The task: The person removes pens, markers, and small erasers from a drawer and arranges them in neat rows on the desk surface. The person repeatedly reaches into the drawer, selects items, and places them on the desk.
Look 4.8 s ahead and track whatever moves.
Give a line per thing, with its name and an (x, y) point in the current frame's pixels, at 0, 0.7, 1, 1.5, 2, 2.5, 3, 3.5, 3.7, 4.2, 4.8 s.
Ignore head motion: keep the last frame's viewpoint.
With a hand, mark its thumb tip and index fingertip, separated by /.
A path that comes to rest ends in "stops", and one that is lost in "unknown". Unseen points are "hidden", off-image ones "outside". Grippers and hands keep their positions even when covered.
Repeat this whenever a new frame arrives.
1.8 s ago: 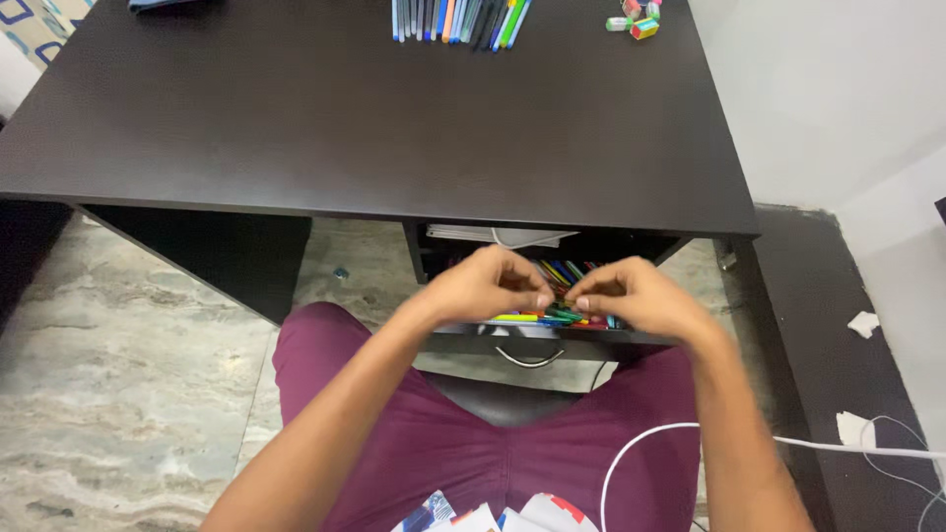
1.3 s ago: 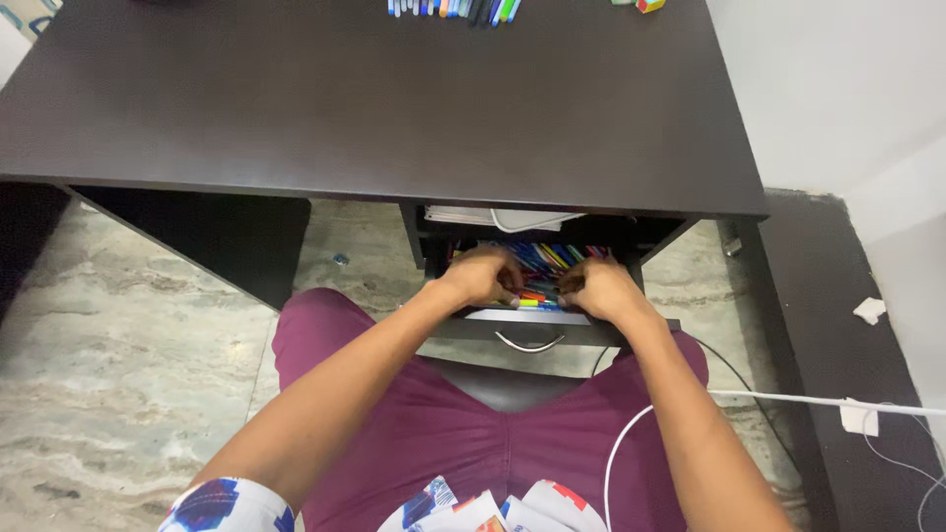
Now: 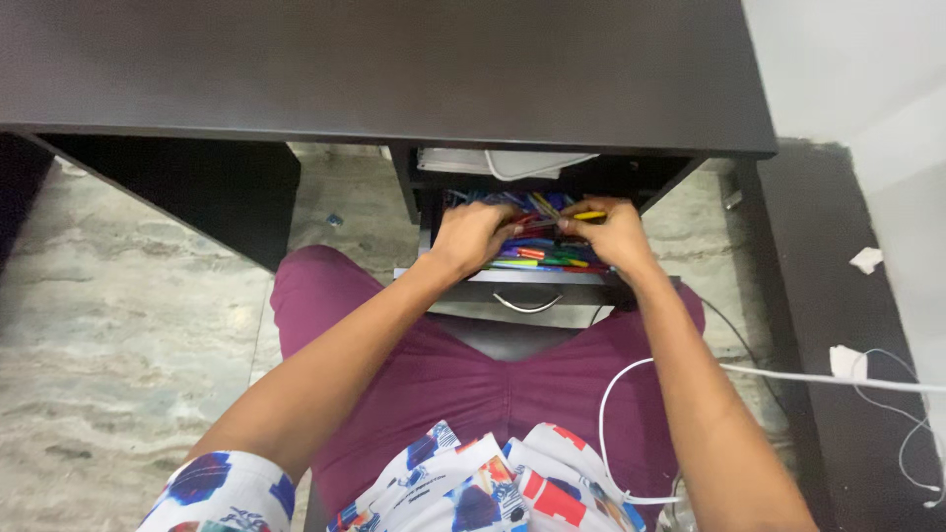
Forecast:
red-capped white pen: (513, 226) (546, 166) (464, 63) outside outside outside outside outside outside outside outside
yellow-capped pen: (571, 219) (601, 136) (578, 72) (523, 4) outside outside outside outside outside stops
left hand: (519, 229)/(519, 216) (565, 136)/(563, 129) outside/(479, 15) outside outside outside outside outside outside outside (561, 52)/(561, 67)
right hand: (562, 222)/(565, 216) (598, 138)/(591, 133) (580, 40)/(562, 49) outside outside outside outside outside outside outside (563, 37)/(555, 66)

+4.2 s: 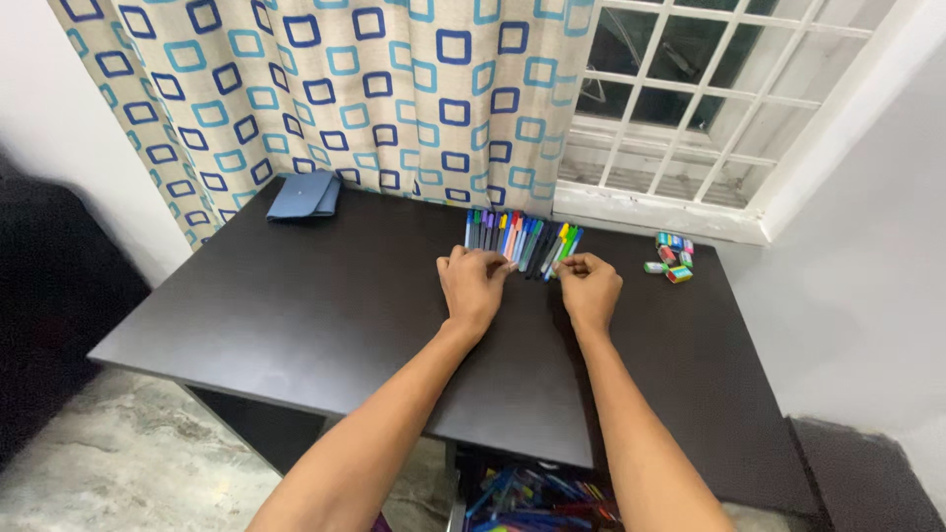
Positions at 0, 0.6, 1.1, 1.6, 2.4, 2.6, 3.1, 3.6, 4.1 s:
red-capped white pen: hidden hidden hidden hidden hidden hidden (585, 523) (475, 302) (469, 261)
red pen: hidden hidden hidden hidden hidden hidden (621, 530) (673, 325) (568, 248)
left hand: (514, 265)/(503, 263) (612, 405)/(611, 408) (557, 504)/(560, 492) (531, 488)/(540, 481) (540, 495)/(547, 485) (544, 494)/(552, 487) (601, 500)/(596, 483) (476, 298)/(480, 317) (471, 241)/(468, 269)
right hand: (557, 263)/(564, 264) (612, 382)/(605, 401) (633, 527)/(624, 511) (636, 497)/(618, 478) (632, 505)/(623, 496) (630, 505)/(626, 497) outside/(647, 510) (682, 371)/(669, 349) (558, 277)/(572, 268)

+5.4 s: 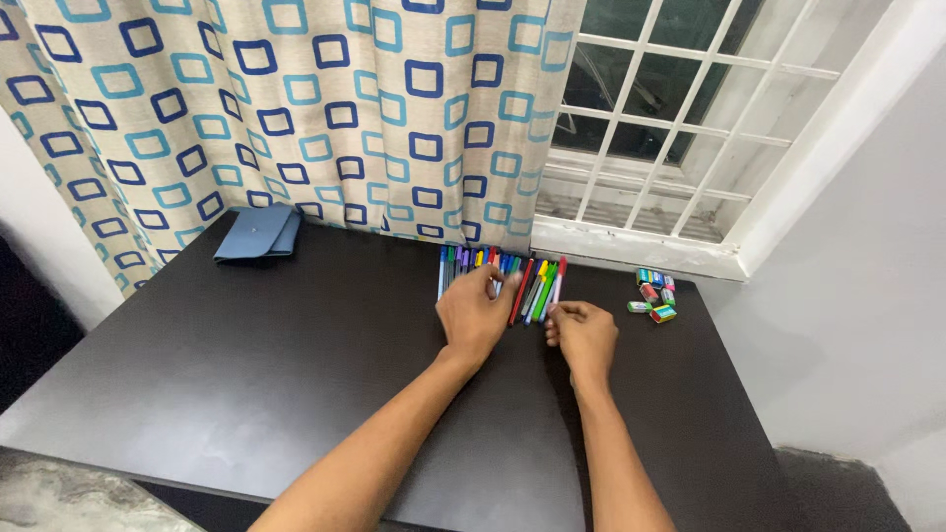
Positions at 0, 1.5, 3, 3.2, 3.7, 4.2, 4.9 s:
red-capped white pen: (557, 285) (559, 304) stops
blue-capped gray pen: hidden hidden outside outside (631, 398) (609, 314) (573, 296)
small yellow-green eraser: hidden hidden hidden hidden (555, 481) (502, 308) (525, 278)
left hand: (517, 276)/(501, 284) outside outside outside (544, 499)/(549, 481) (507, 316)/(494, 309) (521, 288)/(516, 271)
right hand: (551, 305)/(551, 305) outside outside outside (628, 415)/(618, 395) (591, 326)/(594, 318) (567, 299)/(587, 285)

